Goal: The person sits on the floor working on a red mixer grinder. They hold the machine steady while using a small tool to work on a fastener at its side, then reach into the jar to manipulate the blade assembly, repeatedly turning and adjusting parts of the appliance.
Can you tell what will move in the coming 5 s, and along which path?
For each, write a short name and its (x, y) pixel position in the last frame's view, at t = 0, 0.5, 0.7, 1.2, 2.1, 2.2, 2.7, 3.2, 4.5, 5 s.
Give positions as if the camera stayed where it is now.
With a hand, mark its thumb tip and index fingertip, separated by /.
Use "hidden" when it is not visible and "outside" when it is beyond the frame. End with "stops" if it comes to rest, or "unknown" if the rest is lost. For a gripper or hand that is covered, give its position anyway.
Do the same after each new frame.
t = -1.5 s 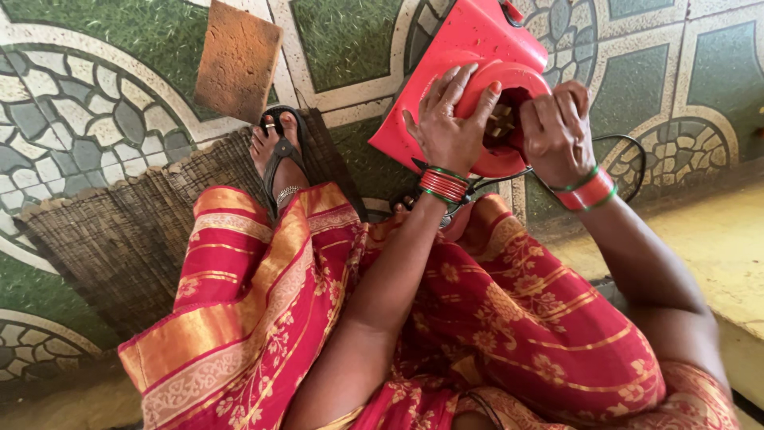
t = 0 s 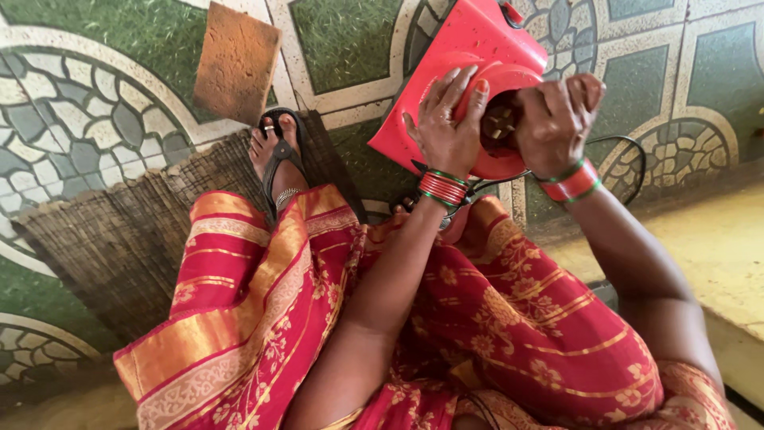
left hand: (484, 90)/(470, 69) (451, 89)/(443, 73) (449, 87)/(441, 72) (445, 87)/(437, 73) (449, 90)/(441, 74) (449, 90)/(442, 75) (446, 90)/(436, 73) (444, 90)/(436, 73) (427, 88)/(425, 73) (444, 89)/(439, 74)
right hand: (531, 97)/(528, 99) (492, 114)/(495, 98) (481, 113)/(487, 104) (464, 132)/(463, 123) (478, 116)/(472, 101) (468, 119)/(468, 112) (463, 113)/(466, 113) (464, 117)/(464, 108) (448, 161)/(443, 146) (469, 152)/(458, 143)

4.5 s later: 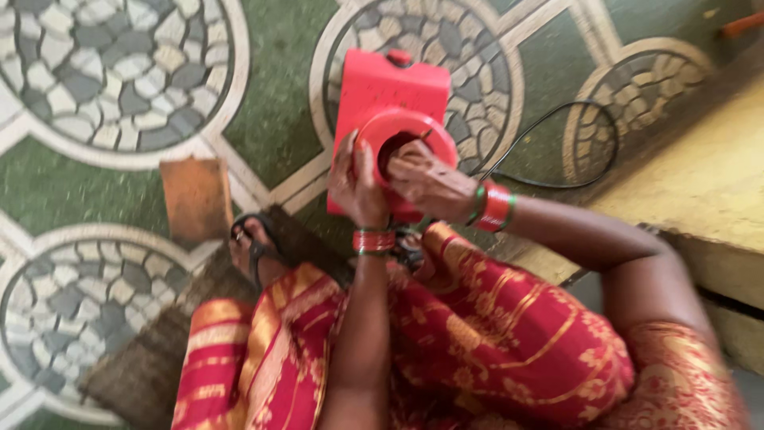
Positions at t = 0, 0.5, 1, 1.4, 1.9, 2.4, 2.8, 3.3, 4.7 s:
red mixer grinder base: (392, 134) (397, 139) (398, 143) (400, 151) stops
small thin metal tool: hidden (405, 162) (406, 168) (406, 187) (420, 188) (450, 205) (431, 203) (421, 204) (433, 204)
left hand: (360, 143)/(354, 132) (370, 141)/(362, 129) (370, 150)/(362, 136) (368, 163)/(357, 148) (370, 165)/(357, 149) (372, 166)/(358, 150) (370, 167)/(358, 150) (364, 166)/(353, 150) (373, 165)/(360, 150)
right hand: (408, 195)/(399, 184) (420, 182)/(406, 178) (430, 193)/(415, 188) (424, 201)/(413, 203) (440, 192)/(432, 196) (451, 182)/(438, 194) (445, 187)/(430, 195) (435, 189)/(422, 197) (455, 195)/(442, 202)

